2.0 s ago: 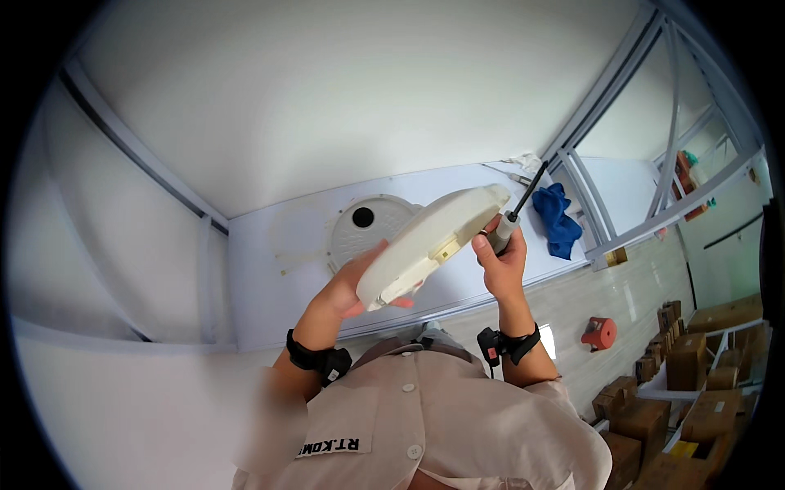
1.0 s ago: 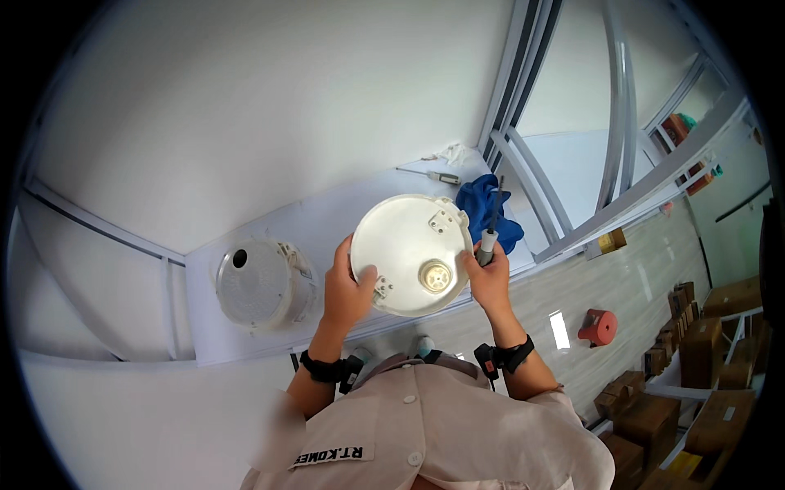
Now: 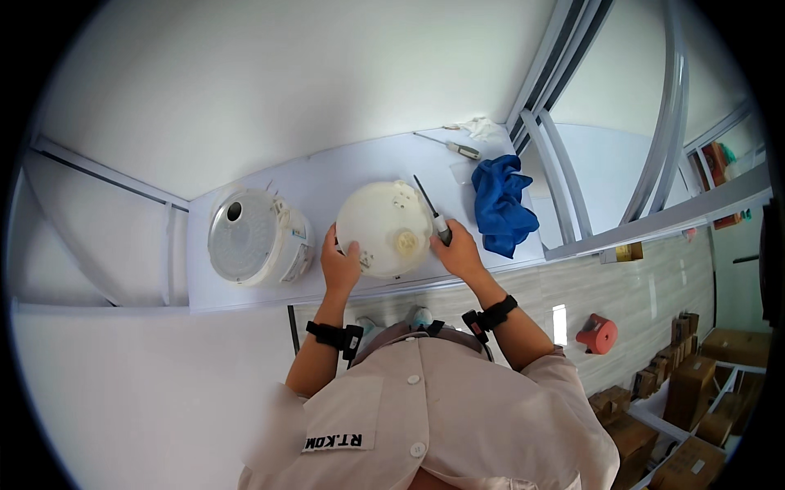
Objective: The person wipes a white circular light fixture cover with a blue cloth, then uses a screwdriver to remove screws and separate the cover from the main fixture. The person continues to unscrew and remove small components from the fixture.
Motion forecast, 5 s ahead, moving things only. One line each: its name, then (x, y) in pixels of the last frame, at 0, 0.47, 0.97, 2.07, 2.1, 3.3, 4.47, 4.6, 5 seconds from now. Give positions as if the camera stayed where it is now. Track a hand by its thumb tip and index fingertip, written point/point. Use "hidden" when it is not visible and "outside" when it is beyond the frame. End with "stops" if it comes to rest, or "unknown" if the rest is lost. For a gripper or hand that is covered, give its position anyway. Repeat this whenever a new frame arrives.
small yellowish valve cap: (407, 241) (398, 227) (402, 228) (403, 227) (402, 227) (451, 209) (430, 199) stops
left hand: (354, 243)/(337, 223) (354, 249)/(328, 230) (359, 256)/(331, 234) (362, 258)/(333, 235) (362, 258)/(333, 235) (360, 261)/(336, 236) (354, 261)/(329, 241) stops
right hand: (432, 239)/(443, 227) (438, 243)/(445, 223) (436, 242)/(444, 217) (402, 241)/(405, 220) (402, 241)/(404, 220) (451, 210)/(455, 200) (409, 230)/(412, 208) (400, 245)/(399, 216) (400, 246)/(399, 219)

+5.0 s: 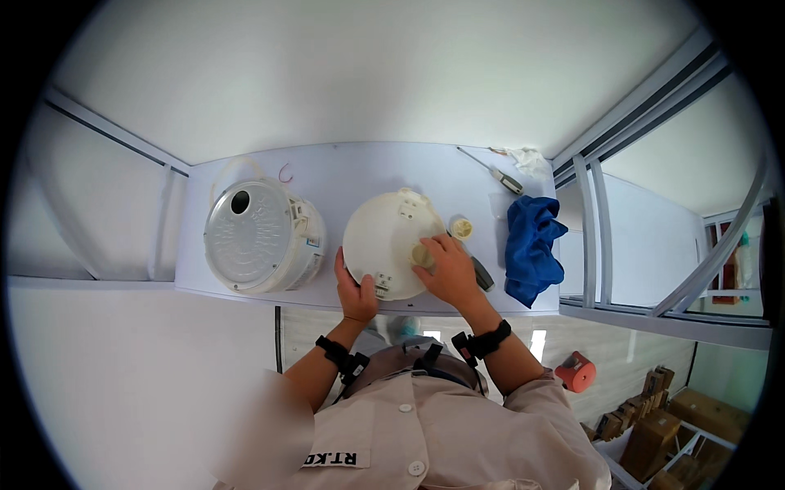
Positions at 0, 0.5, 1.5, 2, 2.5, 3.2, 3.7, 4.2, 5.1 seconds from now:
round cream plastic cover: (392, 245) (397, 244) (398, 243) (402, 244) (394, 238) (395, 238) (394, 238) (396, 238) (385, 230)
gray-handled screwdriver with black shaft: (478, 269) (468, 264) (451, 254) (451, 255) (420, 300) (388, 337) (383, 335) (378, 333) (358, 336)
translucent sealing ring: (422, 255) (460, 226) (449, 211) stops
right hand: (418, 268)/(423, 240) (452, 238)/(467, 216) (463, 264)/(475, 245) (472, 273)/(480, 253) (475, 295)/(483, 277) (447, 303)/(454, 290) (446, 301)/(453, 287) (445, 300)/(452, 286) (418, 296)/(426, 286)

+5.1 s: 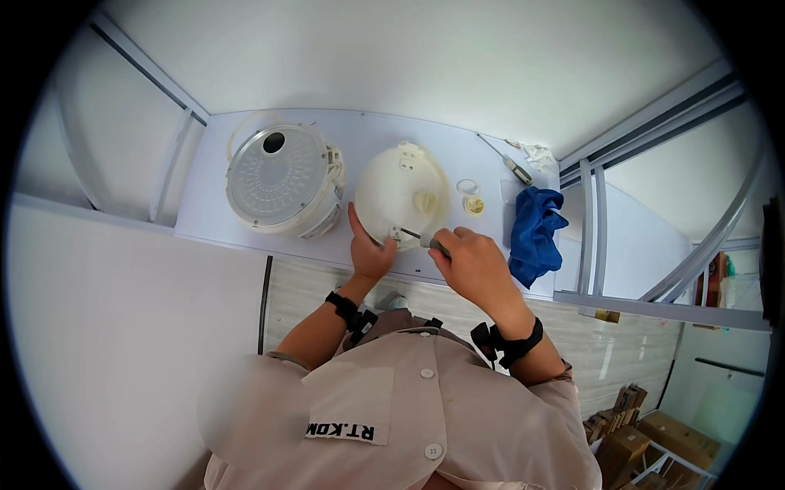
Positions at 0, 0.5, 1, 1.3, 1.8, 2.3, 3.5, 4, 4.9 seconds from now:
gray-handled screwdriver with black shaft: (424, 239) (429, 241) (424, 237) (418, 237) (417, 237) (411, 234) (410, 235) (419, 232) (483, 226)
left hand: (387, 237)/(349, 202) (388, 236)/(349, 201) (388, 239)/(353, 202) (386, 235)/(353, 197) (391, 233)/(357, 192) (389, 227)/(355, 188) (386, 229)/(359, 190) (385, 229)/(360, 189) (381, 226)/(354, 189)
right hand: (434, 256)/(442, 247) (444, 256)/(455, 245) (441, 255)/(451, 238) (424, 257)/(435, 242) (435, 260)/(436, 238) (422, 254)/(436, 230) (421, 247)/(434, 221) (436, 242)/(443, 225) (502, 234)/(515, 229)

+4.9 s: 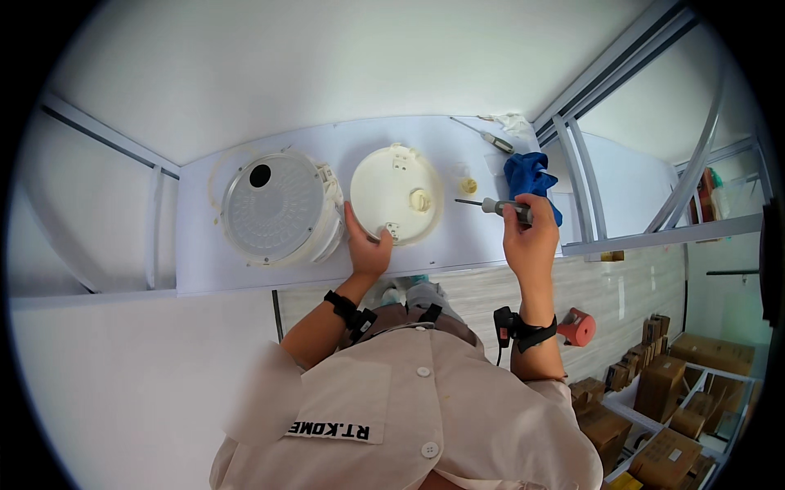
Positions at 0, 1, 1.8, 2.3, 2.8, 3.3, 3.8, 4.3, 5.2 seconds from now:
gray-handled screwdriver with black shaft: (486, 205) (458, 199) (445, 203) (469, 197) (469, 199) (456, 210) (435, 212) (441, 212) (417, 222)
left hand: (383, 231)/(347, 202) (386, 230)/(347, 203) (389, 229)/(348, 204) (387, 230)/(346, 204) (386, 231)/(346, 205) (395, 232)/(356, 202) (387, 230)/(385, 220) (386, 230)/(381, 217) (391, 236)/(377, 219)
right hand: (506, 207)/(517, 200) (460, 211)/(469, 200) (443, 224)/(449, 217) (487, 198)/(499, 194) (491, 197)/(502, 193) (493, 198)/(498, 196) (470, 194)/(474, 194) (472, 195)/(479, 193) (427, 225)/(447, 209)

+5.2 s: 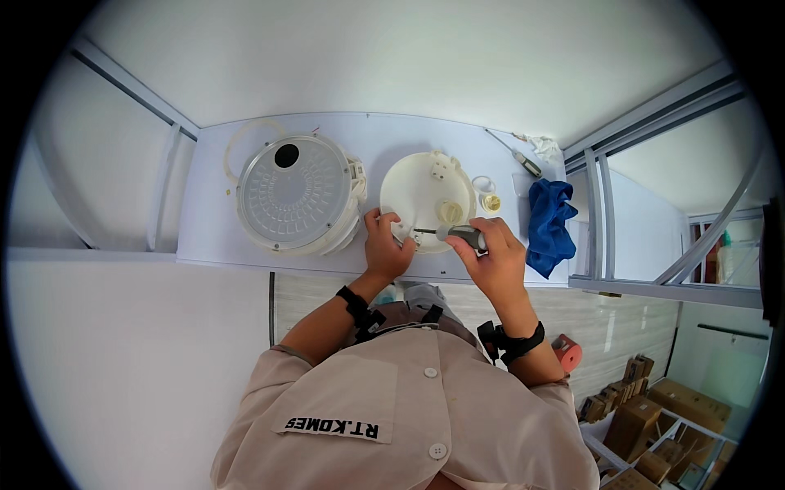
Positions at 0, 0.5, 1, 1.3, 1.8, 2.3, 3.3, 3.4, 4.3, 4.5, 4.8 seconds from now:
gray-handled screwdriver with black shaft: (440, 233) (425, 233) (432, 232) (433, 231) (433, 230) (438, 229) (458, 227) (463, 226) (483, 263) stops
right hand: (450, 238)/(472, 225) (431, 249)/(437, 231) (446, 242)/(449, 219) (446, 240)/(447, 217) (452, 244)/(456, 220) (447, 239)/(449, 211) (481, 229)/(494, 210) (483, 229)/(496, 211) (415, 231)/(424, 233) (415, 230)/(423, 230) (416, 231)/(417, 217)

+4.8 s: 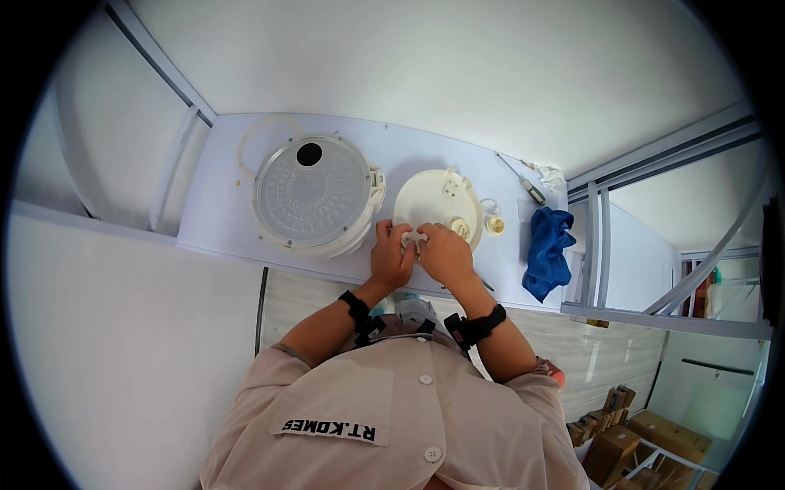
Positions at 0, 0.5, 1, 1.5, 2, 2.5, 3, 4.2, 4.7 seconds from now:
gray-handled screwdriver with black shaft: (483, 283) (477, 245) (451, 258) (449, 256) (449, 257) (447, 251) (440, 253) (453, 249) (452, 249)
right hand: (421, 245)/(423, 232) (475, 234)/(486, 205) (466, 264)/(476, 252) (462, 266)/(472, 257) (462, 263)/(474, 253) (458, 259)/(466, 243) (449, 266)/(453, 255) (470, 260)/(479, 230) (465, 268)/(475, 243)

